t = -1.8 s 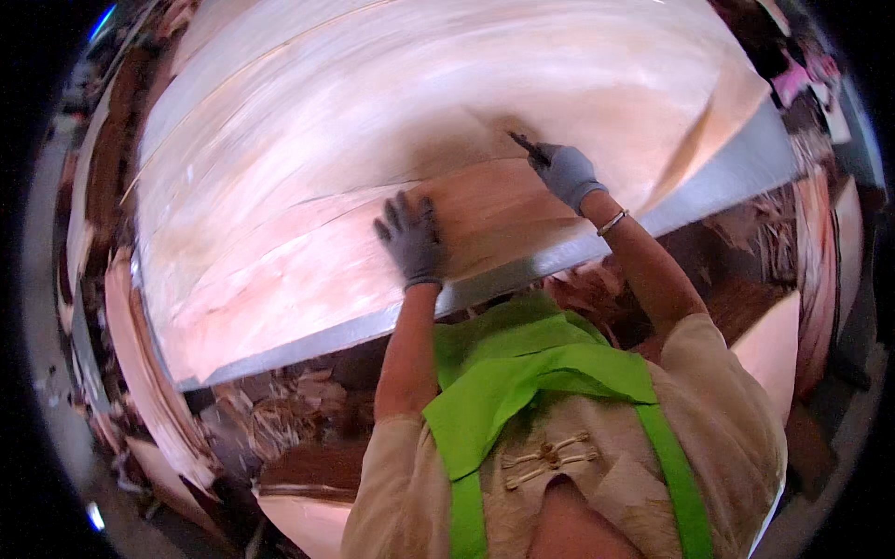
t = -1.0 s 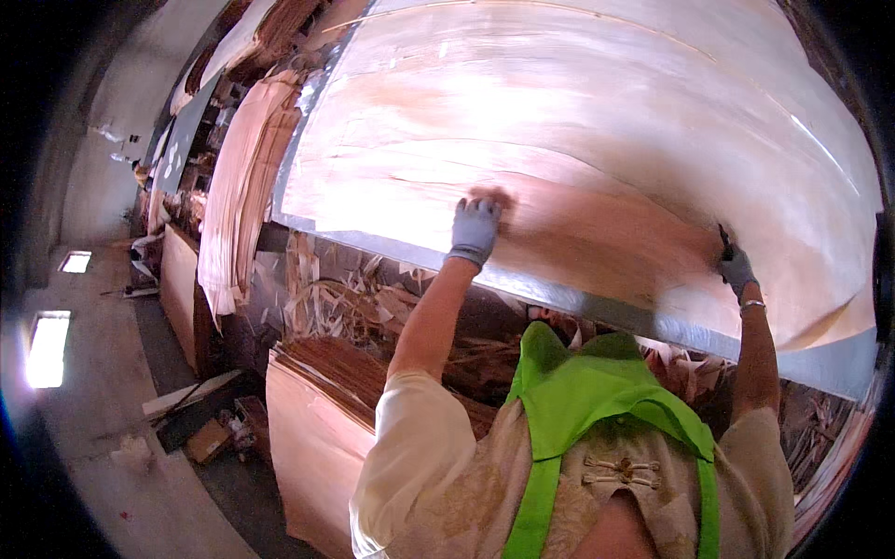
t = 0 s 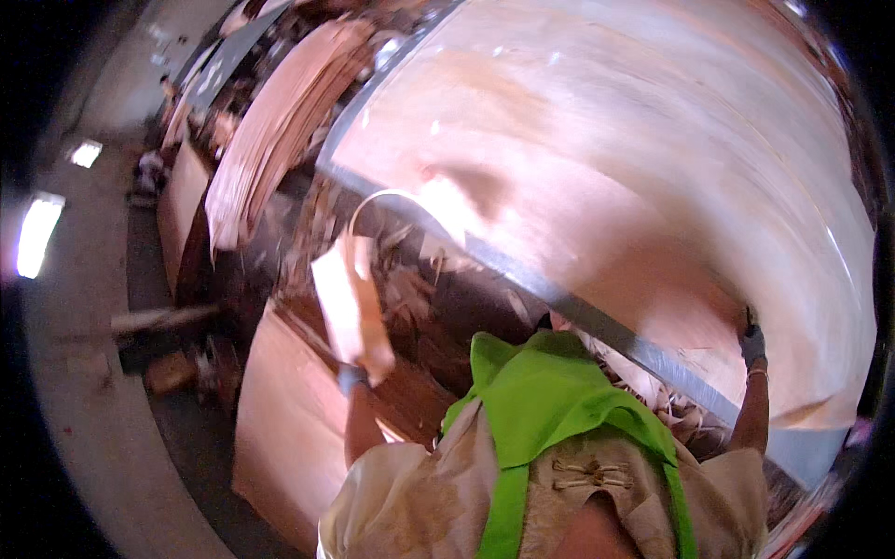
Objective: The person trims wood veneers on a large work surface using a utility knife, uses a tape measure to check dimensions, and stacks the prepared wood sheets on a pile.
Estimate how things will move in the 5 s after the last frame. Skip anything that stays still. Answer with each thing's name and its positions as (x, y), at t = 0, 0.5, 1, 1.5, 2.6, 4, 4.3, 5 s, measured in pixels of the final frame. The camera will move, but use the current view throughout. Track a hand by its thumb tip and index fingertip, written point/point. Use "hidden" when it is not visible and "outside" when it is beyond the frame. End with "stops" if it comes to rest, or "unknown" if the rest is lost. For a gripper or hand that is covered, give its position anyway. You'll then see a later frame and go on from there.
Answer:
black utility knife: (751, 317) (786, 321) (723, 162) outside (527, 5) (695, 344) (708, 328) (679, 345)
long thin veneer offcut: (352, 300) (504, 409) (477, 373) (373, 227) hidden hidden hidden hidden
white tape strip: hidden hidden hidden hidden outside (712, 316) (703, 309) (695, 325)
left hand: (357, 362)/(356, 372) (501, 461)/(503, 460) (459, 390)/(461, 391) (291, 196)/(297, 188) outside (674, 267)/(684, 272) (697, 272)/(723, 282) (695, 275)/(706, 297)
right hand: (739, 325)/(744, 322) (778, 323)/(781, 323) (711, 169)/(709, 167) outside/(619, 3) outside/(503, 1) (693, 330)/(684, 328) (703, 310)/(696, 312) (670, 334)/(666, 330)

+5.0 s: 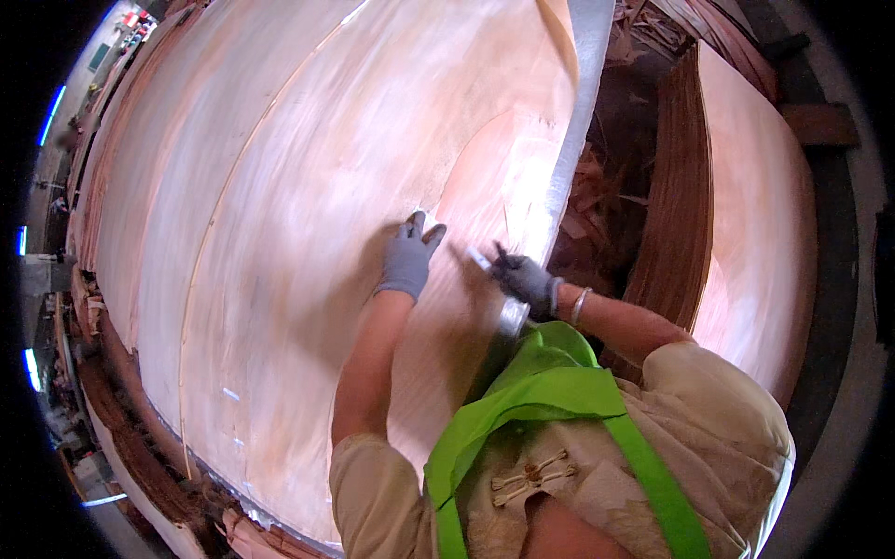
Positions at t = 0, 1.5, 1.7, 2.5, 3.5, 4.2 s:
black utility knife: (502, 256) (513, 178) (528, 195) (530, 242) (541, 279) (463, 154)
white tape strip: (480, 260) (513, 201) (523, 209) (524, 258) (530, 280) (451, 169)
left hand: (420, 248)/(441, 228) (495, 225)/(499, 198) (498, 221)/(503, 196) (527, 280)/(517, 258) (519, 279)/(515, 255) (445, 258)/(428, 240)
right hand: (492, 272)/(488, 276) (508, 201)/(511, 203) (518, 220)/(525, 225) (519, 258)/(516, 252) (525, 291)/(527, 295) (451, 171)/(461, 177)

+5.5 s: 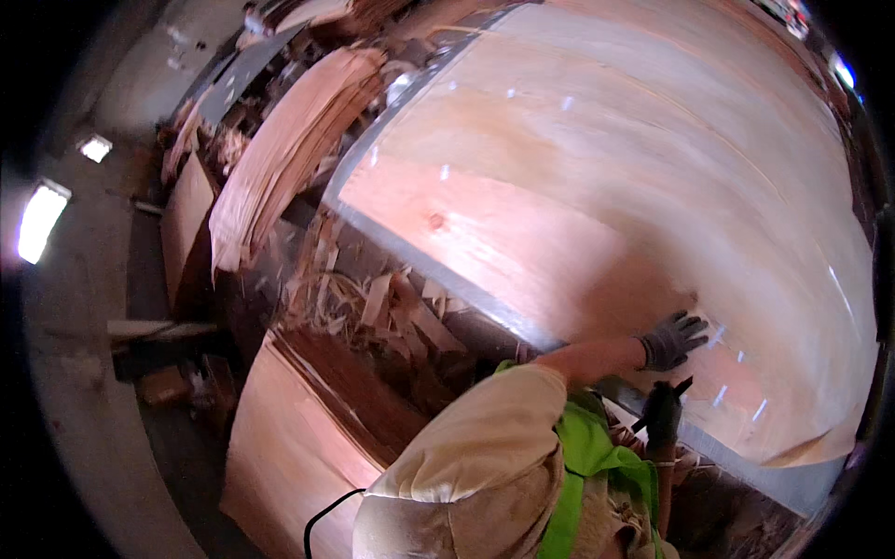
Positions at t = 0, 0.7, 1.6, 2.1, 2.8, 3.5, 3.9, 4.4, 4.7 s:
black utility knife: (671, 395) (498, 233) (540, 282) (391, 159) (424, 65) hidden hidden hidden hidden
large patched veneer sheet: (643, 182) (643, 182) (643, 182) (643, 182) (643, 182) (643, 182) (643, 182) (643, 182) (578, 47)
long bamboo stick: (664, 98) (664, 98) (664, 98) (664, 98) (664, 98) (520, 13) (540, 40) (543, 58) (563, 49)
left hand: (681, 358)/(701, 339) (373, 361)/(373, 349) (320, 199)/(326, 196) (307, 165)/(314, 162) (361, 91)/(367, 92) (460, 19)/(469, 21) (521, 11)/(529, 8) (546, 22)/(550, 25) (542, 3)/(543, 4)
right hand: (667, 383)/(659, 386) (489, 243)/(487, 254) (528, 276)/(523, 287) (383, 161)/(387, 160) (418, 62)/(420, 65) (453, 34)/(452, 36) (460, 54)/(462, 54) (434, 61)/(435, 62) (459, 56)/(458, 58)

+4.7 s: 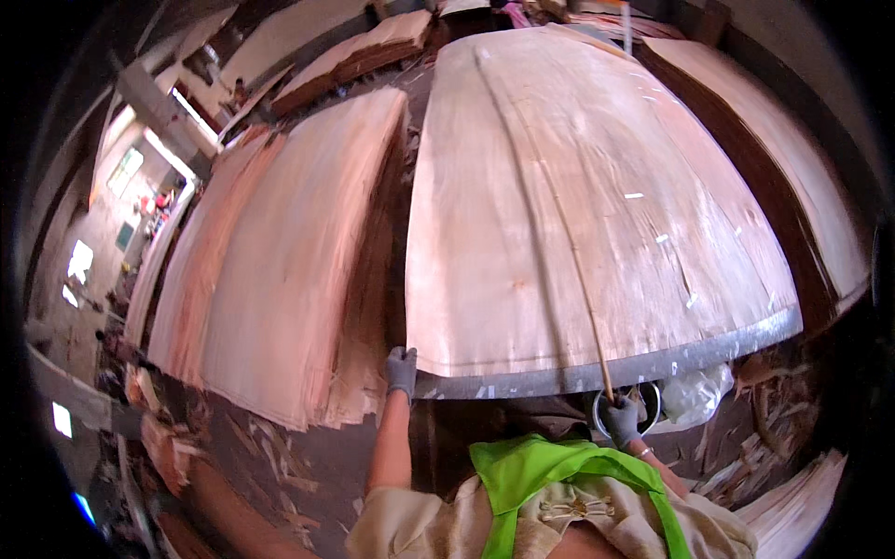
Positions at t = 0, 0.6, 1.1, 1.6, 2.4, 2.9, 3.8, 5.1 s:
black utility knife: hidden hidden hidden (617, 341) (798, 353) (857, 324) hidden (878, 232)
large patched veneer sheet: (573, 210) (641, 189) (656, 182) (675, 203) (767, 231) (803, 206) (854, 195) (851, 184)
long bamboo stick: (571, 238) (560, 391) (568, 388) (617, 404) (685, 423) (777, 400) (865, 321) hidden
left hand: (415, 353)/(413, 355) (660, 286)/(649, 279) (653, 326)/(651, 319) (593, 432)/(597, 423) (680, 438)/(690, 438) (740, 401)/(739, 397) (821, 270)/(809, 263) (841, 263)/(835, 259)
right hand: (604, 402)/(604, 405) (578, 422)/(576, 417) (587, 416)/(581, 412) (612, 346)/(618, 353) (793, 355)/(780, 364) (855, 321)/(849, 323) unknown

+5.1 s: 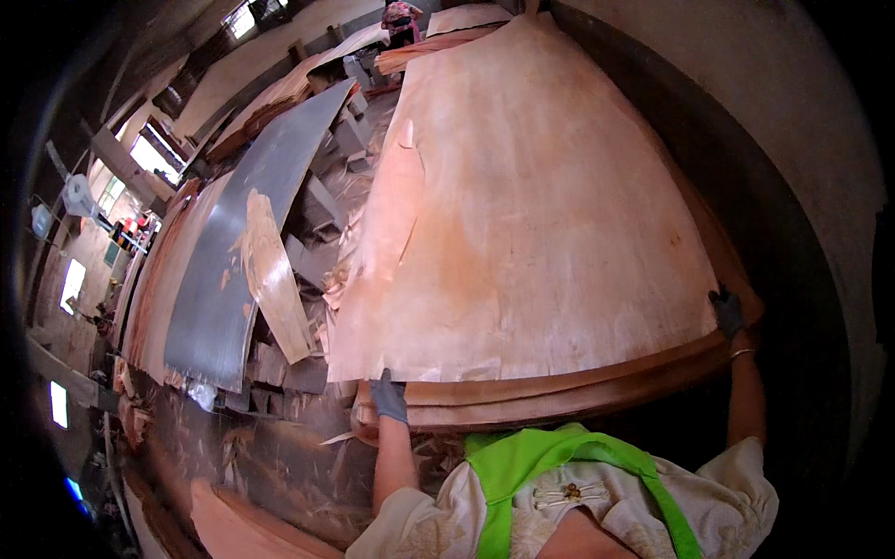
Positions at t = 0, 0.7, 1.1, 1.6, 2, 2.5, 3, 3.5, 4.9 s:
black utility knife: (723, 293) (723, 297) (718, 302) (716, 327) (703, 324) (705, 332) (709, 336) (708, 370) hidden
large patched veneer sheet: (524, 210) (529, 214) (524, 221) (514, 290) (541, 296) (556, 286) (564, 281) (560, 248) (552, 250)
long bamboo stick: hidden hidden hidden hidden hidden (711, 370) (715, 379) (711, 272) (744, 206)
left hand: (387, 369)/(378, 361) (371, 378)/(377, 371) (359, 398)/(357, 396) (383, 391)/(384, 392) (371, 403)/(380, 405) (356, 404)/(364, 410) (425, 392)/(397, 387) (447, 400)/(425, 393) (467, 378)/(452, 375)
right hand: (710, 292)/(714, 290) (713, 298)/(720, 294) (708, 301)/(715, 304) (708, 322)/(713, 320) (702, 327)/(705, 320) (702, 340)/(707, 333) (707, 343)/(710, 334) (708, 368)/(721, 361) (754, 425)/(755, 426)

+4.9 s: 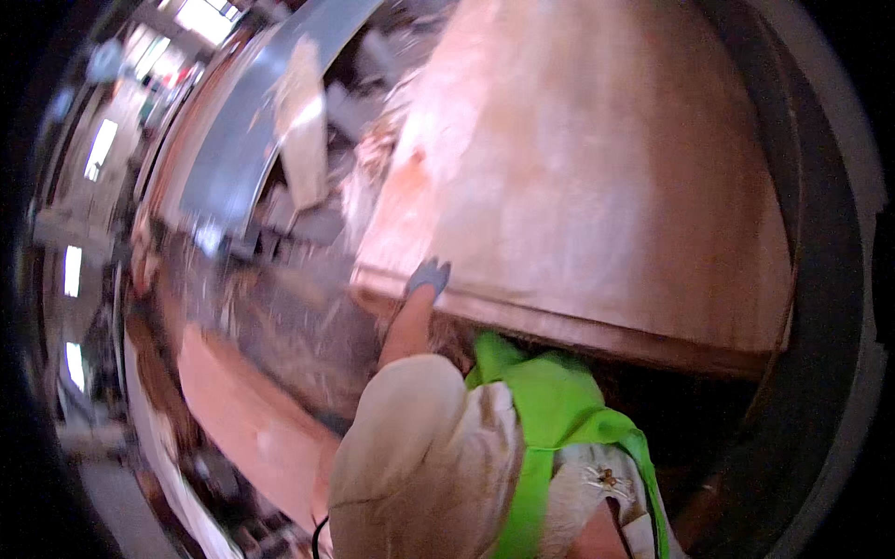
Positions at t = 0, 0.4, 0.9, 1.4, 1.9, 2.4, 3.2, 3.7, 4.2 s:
black utility knife: hidden hidden (668, 329) (663, 338) (592, 330) (490, 349) (478, 305) (355, 241) (235, 232)
large patched veneer sheet: (594, 154) (594, 154) (510, 153) (513, 171) (466, 109) stops
long bamboo stick: (799, 210) (701, 140) (617, 97) (626, 116) (582, 92) (527, 106) (477, 117) (285, 115) (200, 170)
wide ragged veneer scrap: (301, 123) (301, 123) (301, 123) (301, 123) (301, 123) (286, 107) (274, 319) hidden hidden
left hand: (462, 258)/(448, 251) (407, 273)/(416, 278) (417, 243)/(426, 242) (429, 264)/(435, 274) (329, 233)/(333, 232) (312, 171)/(312, 167) (313, 367)/(315, 369) (300, 372)/(305, 372) (246, 359)/(249, 358)
right hand: (722, 432)/(722, 433) (687, 364)/(688, 363) (665, 346)/(669, 344) (653, 346)/(656, 343) (574, 328)/(577, 331) (473, 336)/(492, 332) (465, 305)/(467, 308) (347, 245)/(350, 251) (233, 236)/(235, 244)

